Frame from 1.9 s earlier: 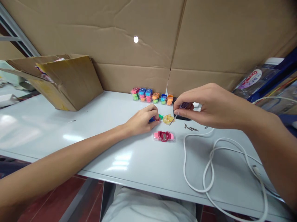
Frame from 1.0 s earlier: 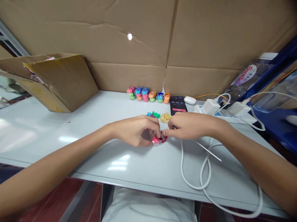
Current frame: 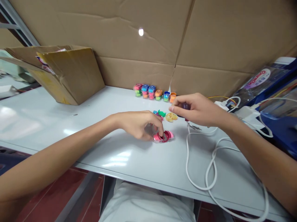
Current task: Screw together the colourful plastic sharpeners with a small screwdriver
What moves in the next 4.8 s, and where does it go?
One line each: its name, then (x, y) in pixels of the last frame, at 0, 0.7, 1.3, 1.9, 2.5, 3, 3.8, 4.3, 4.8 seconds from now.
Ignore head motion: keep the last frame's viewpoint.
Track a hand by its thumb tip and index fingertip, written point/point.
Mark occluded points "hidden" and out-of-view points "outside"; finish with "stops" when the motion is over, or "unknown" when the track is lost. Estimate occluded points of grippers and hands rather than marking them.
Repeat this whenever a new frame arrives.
purple-handled screwdriver: (187, 116) (176, 114) (169, 118) (171, 120) (171, 120) (174, 120) (176, 122) stops
left hand: (151, 139)/(162, 140) (167, 132)/(167, 136) (165, 133)/(168, 137) (166, 138)/(167, 139) (163, 143)/(168, 140) (165, 142)/(170, 137) (163, 140)/(170, 142) stops
right hand: (169, 111)/(178, 116) (166, 107)/(167, 107) (166, 108)/(166, 110) (163, 113)/(174, 113) (170, 114)/(169, 117) (177, 117)/(167, 115) (172, 119)/(163, 119) (171, 117)/(179, 126) (171, 113)/(171, 116)

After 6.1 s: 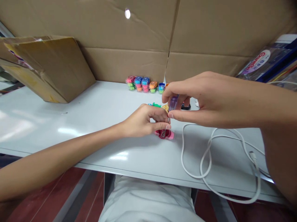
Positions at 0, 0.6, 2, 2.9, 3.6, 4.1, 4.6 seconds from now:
purple-handled screwdriver: (170, 113) (169, 112) (170, 114) (171, 114) (188, 104) (206, 94) (214, 89)
left hand: (171, 127)/(169, 129) (173, 126)/(168, 126) (172, 128)/(169, 128) (173, 128)/(168, 130) (188, 116)/(185, 115) (197, 110)/(195, 110) (192, 114)/(191, 115)
right hand: (168, 115)/(169, 112) (172, 114)/(167, 113) (172, 114)/(170, 118) (174, 114)/(170, 119) (195, 101)/(191, 108) (207, 91)/(205, 91) (220, 85)/(214, 83)

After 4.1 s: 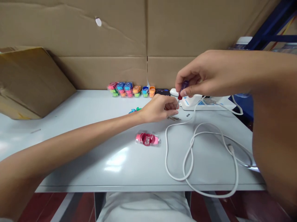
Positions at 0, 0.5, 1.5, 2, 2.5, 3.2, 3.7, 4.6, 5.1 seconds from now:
purple-handled screwdriver: (180, 97) (186, 92) (178, 121) (173, 125) (169, 134) (170, 139) (169, 140) (171, 143) (171, 144)
pink and red sharpener: (148, 139) (148, 139) (146, 141) (146, 135) (138, 97) (134, 87) (143, 87) (151, 89) (151, 88)
left hand: (177, 113)/(175, 113) (174, 117)/(174, 118) (135, 145)/(151, 143) (139, 144)/(145, 144) (141, 100)/(141, 97) (135, 88)/(134, 89) (144, 89)/(143, 89) (151, 90)/(151, 89) (147, 83)/(147, 86)
right hand: (180, 95)/(180, 95) (190, 88)/(185, 86) (173, 120)/(177, 120) (168, 120)/(169, 119) (165, 125)/(164, 125) (164, 129)/(163, 129) (164, 129)/(163, 130) (164, 132)/(164, 133) (164, 133)/(164, 134)

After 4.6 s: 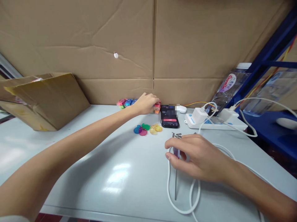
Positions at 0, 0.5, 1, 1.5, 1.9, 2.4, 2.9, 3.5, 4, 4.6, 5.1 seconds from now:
purple-handled screwdriver: (176, 166) (177, 168) (176, 167) (176, 167) (183, 137) (177, 139) (173, 139) (174, 137) (173, 140) (174, 145) (173, 145)
orange sharpener: hidden hidden (143, 106) (147, 123) (154, 149) (151, 152) stops
translucent orange sharpener lid: hidden hidden (143, 104) (147, 121) (153, 147) (150, 151) (148, 150) (148, 151) (140, 135) (143, 131) (142, 131)
left hand: (157, 107)/(157, 106) (154, 101)/(154, 103) (140, 111)/(147, 107) (133, 114)/(141, 114) (144, 157)/(158, 160) (152, 159)/(157, 144) (150, 157)/(155, 150) (150, 156)/(154, 148) (142, 141)/(144, 135) (141, 135)/(146, 137) (141, 142)/(148, 141)
right hand: (169, 153)/(169, 154) (169, 154)/(170, 155) (170, 154)/(170, 156) (170, 153)/(169, 155) (179, 134)/(177, 129) (174, 136)/(174, 129) (172, 136)/(173, 136) (171, 133)/(175, 134) (174, 135)/(175, 136) (173, 141)/(172, 144) (172, 142)/(173, 144)

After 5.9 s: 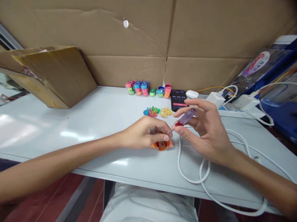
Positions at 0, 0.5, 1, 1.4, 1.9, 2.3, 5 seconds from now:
purple-handled screwdriver: (178, 125) (171, 120) (171, 123) (168, 123) (168, 127) (166, 125) (166, 119)
left hand: (172, 138)/(171, 141) (169, 136)/(168, 139) (168, 137)/(168, 141) (166, 137)/(166, 146) (163, 152)/(168, 147) (162, 150)/(170, 148) (166, 135)/(164, 136)
right hand: (178, 130)/(184, 104) (173, 138)/(174, 106) (174, 137)/(178, 103) (161, 113)/(180, 120) (171, 127)/(177, 135) (161, 127)/(167, 134) (170, 118)/(162, 112)

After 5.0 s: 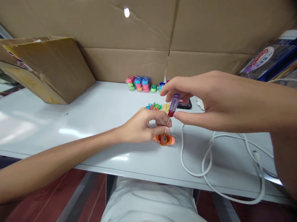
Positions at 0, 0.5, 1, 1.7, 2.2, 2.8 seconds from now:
purple-handled screwdriver: (171, 114) (163, 113) (163, 121) (165, 122) stops
left hand: (169, 131)/(167, 131) (164, 133)/(162, 132) (162, 138)/(161, 139) (161, 139)/(163, 141) stops
right hand: (176, 113)/(168, 107) (168, 136)/(175, 143) (169, 141)/(172, 147) (168, 141)/(168, 146) (172, 143)/(171, 149) (187, 115)/(190, 116)

